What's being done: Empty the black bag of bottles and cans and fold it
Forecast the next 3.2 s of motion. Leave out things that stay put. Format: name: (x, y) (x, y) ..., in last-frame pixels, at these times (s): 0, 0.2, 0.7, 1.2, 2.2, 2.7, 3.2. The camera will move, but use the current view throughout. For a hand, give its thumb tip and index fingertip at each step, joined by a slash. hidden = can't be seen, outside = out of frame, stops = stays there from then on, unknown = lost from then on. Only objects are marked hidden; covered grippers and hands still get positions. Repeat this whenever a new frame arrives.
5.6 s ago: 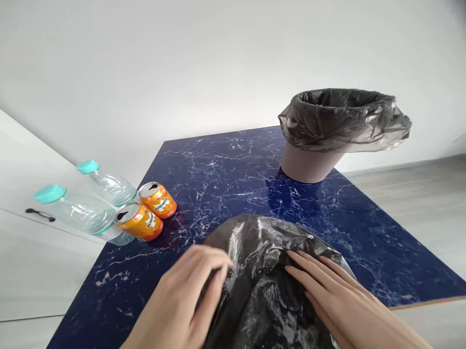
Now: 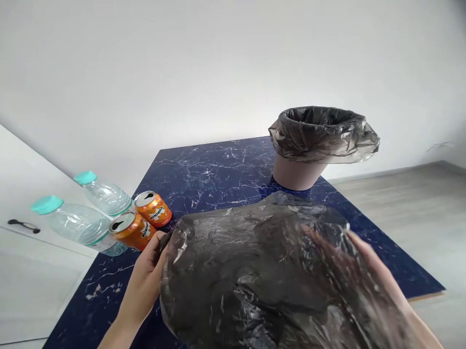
loose black plastic bag: (273, 276) (262, 277) (265, 259) (256, 267) (249, 277) (248, 289) (259, 294)
left hand: (183, 244)/(174, 252) (173, 242)/(170, 251) (170, 258)/(161, 246) (213, 283)/(219, 280) (201, 335)/(212, 282) unknown

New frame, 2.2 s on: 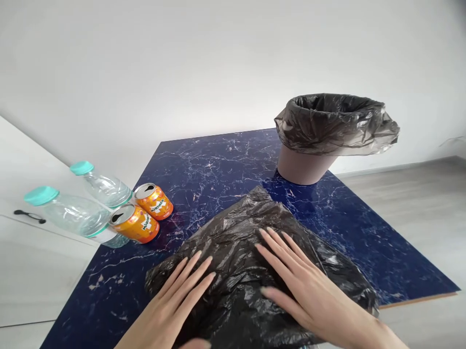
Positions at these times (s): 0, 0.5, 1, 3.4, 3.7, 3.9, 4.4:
loose black plastic bag: (251, 271) (250, 283) (261, 289) (266, 268) (288, 282) (283, 270) (267, 268)
right hand: (266, 294)/(254, 246) (345, 327)/(293, 301) unknown

